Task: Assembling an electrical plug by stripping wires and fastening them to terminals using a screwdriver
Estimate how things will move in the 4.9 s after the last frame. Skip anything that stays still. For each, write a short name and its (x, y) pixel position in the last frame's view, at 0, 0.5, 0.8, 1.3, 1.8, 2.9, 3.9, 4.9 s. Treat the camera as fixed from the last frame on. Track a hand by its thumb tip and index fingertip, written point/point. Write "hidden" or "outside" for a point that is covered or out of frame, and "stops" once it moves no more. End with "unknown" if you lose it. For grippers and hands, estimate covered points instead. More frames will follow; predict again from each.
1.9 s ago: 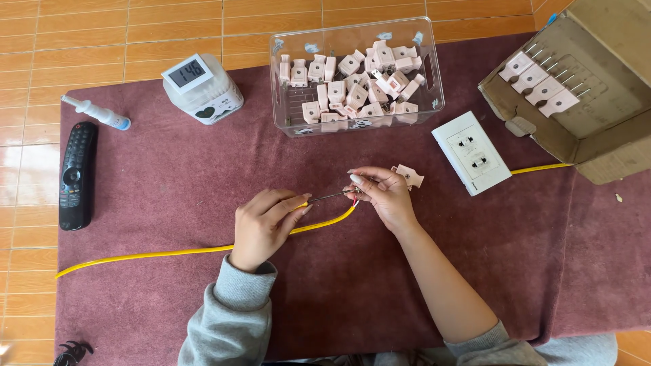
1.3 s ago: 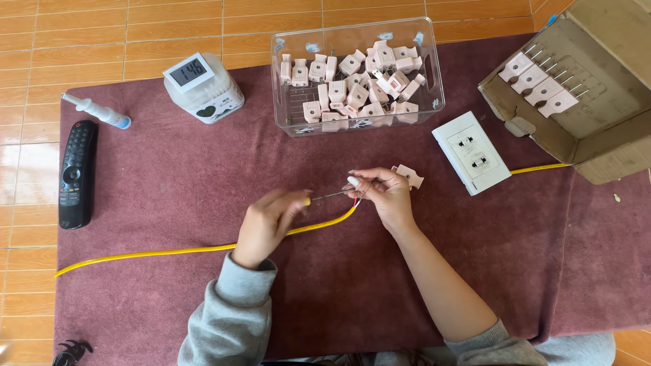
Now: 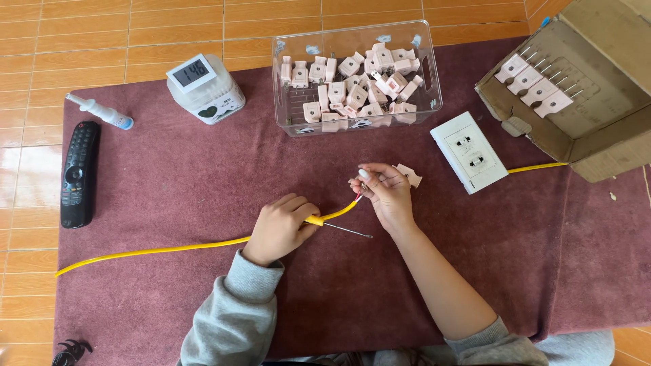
yellow-handled screwdriver: (319, 222) (298, 199) (300, 206) (317, 219) (317, 219) (309, 215) (295, 193) (306, 204)
metal plug pin: (363, 187) hidden hidden hidden hidden hidden hidden (330, 205)
metal plug pin: hidden hidden hidden (355, 202) (358, 201) (353, 214) stops
left hand: (318, 222)/(313, 216) (296, 198)/(292, 193) (306, 196)/(309, 190) (314, 206)/(323, 204) (315, 208)/(322, 205) (314, 210)/(312, 209) (298, 197)/(298, 191) (323, 201)/(328, 203)
right hand: (364, 173)/(363, 167) (368, 170)/(366, 166) (346, 187)/(343, 176) (334, 213)/(331, 175) (336, 210)/(330, 178) (333, 210)/(329, 189) (342, 196)/(345, 179) (337, 205)/(336, 202)

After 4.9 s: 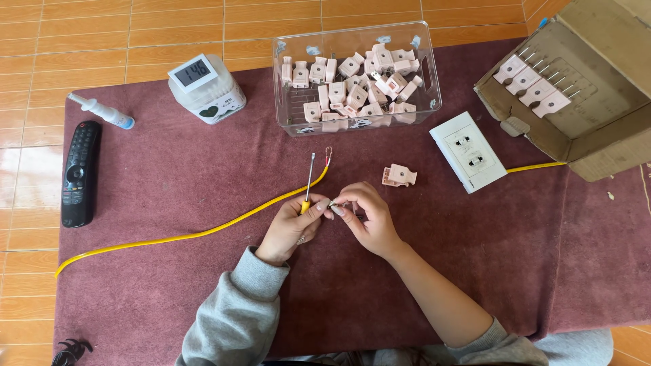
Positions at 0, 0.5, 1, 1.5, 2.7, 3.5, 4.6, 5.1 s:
yellow-handled screwdriver: (306, 203) (284, 191) (282, 190) (280, 190) (297, 202) (296, 204) (303, 191) (322, 205)
pink plug shell half: (403, 175) (403, 175) (388, 175) (387, 176) (337, 211) (335, 206) (352, 190) (366, 179)
metal plug pin: (331, 204) (313, 189) (310, 186) (308, 186) (326, 207) (328, 205) (344, 182) (358, 170)
left hand: (323, 201)/(329, 203) (299, 185)/(304, 194) (295, 182)/(300, 190) (294, 181)/(298, 190) (314, 197)/(318, 206) (321, 205)/(320, 203) (313, 198)/(309, 177) (323, 211)/(322, 199)
right hand: (337, 205)/(336, 202) (356, 178)/(373, 157) (378, 185)/(380, 155) (368, 180)/(369, 162) (335, 214)/(325, 201) (333, 213)/(330, 203) (350, 193)/(347, 189) (364, 182)/(365, 170)

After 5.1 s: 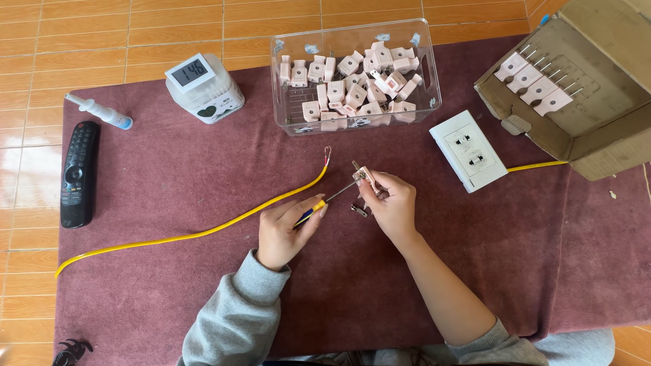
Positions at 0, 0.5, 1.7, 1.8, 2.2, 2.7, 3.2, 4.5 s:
pink plug shell half: (365, 178) (368, 178) (370, 177) (369, 177) (368, 177) (369, 175) (358, 190) (354, 194)
metal plug pin: (358, 170) (360, 169) (362, 168) (361, 169) (359, 169) (362, 167) (351, 182) (349, 183)
metal plug pin: (359, 210) (359, 210) (359, 210) (359, 210) (359, 210) (359, 210) (359, 210) (325, 218)
left hand: (323, 210)/(321, 198) (318, 209)/(319, 201) (322, 204)/(321, 191) (309, 198)/(312, 184) (307, 198)/(307, 180) (316, 199)/(320, 189) (313, 199)/(312, 191) (335, 224)/(326, 218)
right hand: (363, 181)/(364, 169) (364, 180)/(365, 169) (365, 177)/(365, 167) (364, 178)/(364, 168) (363, 177)/(364, 167) (364, 176)/(364, 167) (352, 188)/(352, 194) (356, 191)/(344, 199)

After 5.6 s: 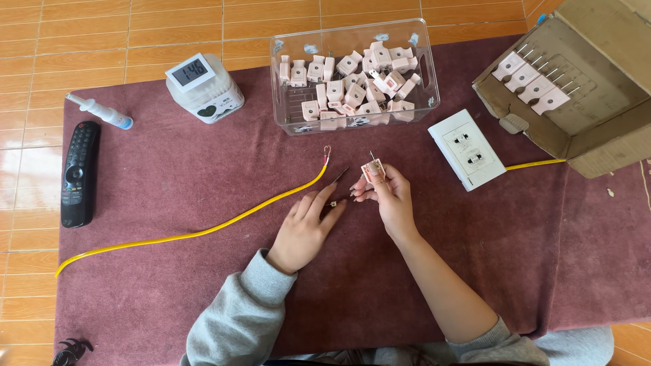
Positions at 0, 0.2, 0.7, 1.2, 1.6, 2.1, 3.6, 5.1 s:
pink plug shell half: (373, 173) (372, 173) (364, 177) (353, 186) (344, 194) (341, 197) (338, 213) (354, 196)
metal plug pin: (373, 161) (372, 161) (363, 164) (349, 175) (338, 185) (336, 186) hidden (362, 181)
metal plug pin: (335, 203) (334, 203) (332, 201) (331, 203) (326, 210) (323, 210) (329, 208) (353, 180)
left hand: (333, 212)/(344, 205) (329, 212)/(337, 210) (325, 206)/(332, 198) (321, 204)/(325, 199) (320, 202)/(322, 199) (318, 202)/(320, 199) (324, 211)/(323, 210) (323, 211)/(318, 190)
right hand: (371, 168)/(363, 174) (371, 168)/(363, 174) (361, 172)/(357, 174) (351, 181)/(347, 183) (339, 201)/(336, 194) (335, 215)/(333, 197) (336, 207)/(328, 211) (353, 189)/(343, 193)

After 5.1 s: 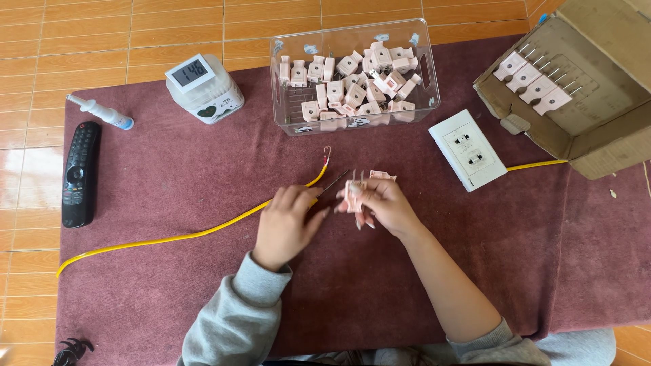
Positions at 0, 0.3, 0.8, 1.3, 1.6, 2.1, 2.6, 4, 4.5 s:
yellow-handled screwdriver: (320, 195) (321, 194) (302, 187) (324, 204) (325, 205) (322, 201) (328, 198) (324, 199) (319, 190)
pink plug shell half: (355, 196) (360, 184) (369, 175) (371, 174) (370, 174) (370, 176) (370, 176) (372, 175) (376, 172)
metal plug pin: (362, 181) (372, 173) (380, 169) (378, 170) (377, 171) hidden hidden hidden hidden
metal plug pin: (354, 180) (365, 170) (373, 164) (371, 164) (369, 166) (366, 173) (366, 173) (367, 172) (360, 177)
left hand: (324, 212)/(319, 191) (313, 216)/(320, 188) (304, 194)/(304, 184) (324, 211)/(324, 200) (324, 212)/(324, 201) (319, 206)/(320, 196) (329, 207)/(326, 191) (319, 203)/(323, 190) (315, 195)/(317, 193)
right hand: (354, 189)/(344, 194) (359, 182)/(352, 180) (364, 176)/(366, 168) (366, 178)/(370, 167) (364, 179)/(368, 168) (366, 179)/(368, 167) (368, 178)/(370, 167) (369, 177)/(371, 164) (369, 172)/(375, 170)

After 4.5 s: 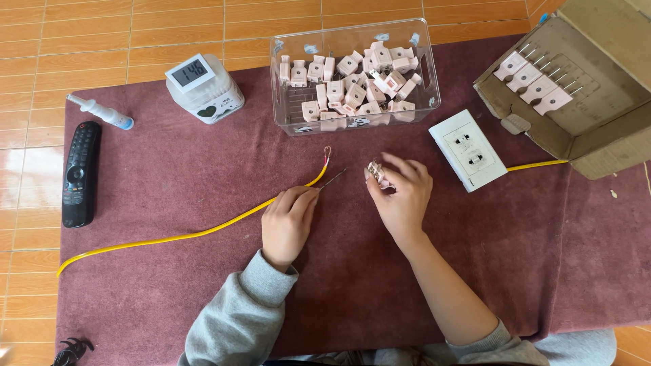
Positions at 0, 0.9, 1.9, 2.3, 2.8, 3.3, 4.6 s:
pink plug shell half: (375, 172) (343, 201) (357, 187) (346, 192) (342, 199) (341, 203) (327, 206)
pink plug shell half: (386, 183) (330, 210) (323, 203) (330, 204) (339, 200) (342, 204) (330, 208)
metal plug pin: hidden (355, 192) (370, 177) (351, 181) (343, 187) hidden hidden
metal plug pin: (360, 178) (349, 188) (364, 173) (342, 180) (335, 186) hidden hidden
left hand: (314, 196)/(317, 193) (344, 219)/(326, 188) (333, 216)/(315, 193) (333, 214)/(324, 191) (335, 215)/(336, 195) (337, 216)/(339, 197) (320, 205)/(312, 199)
right hand: (368, 172)/(375, 170) (339, 201)/(333, 200) (355, 185)/(347, 182) (342, 198)/(338, 185) (334, 215)/(335, 191) (333, 212)/(334, 192) (337, 216)/(332, 200)

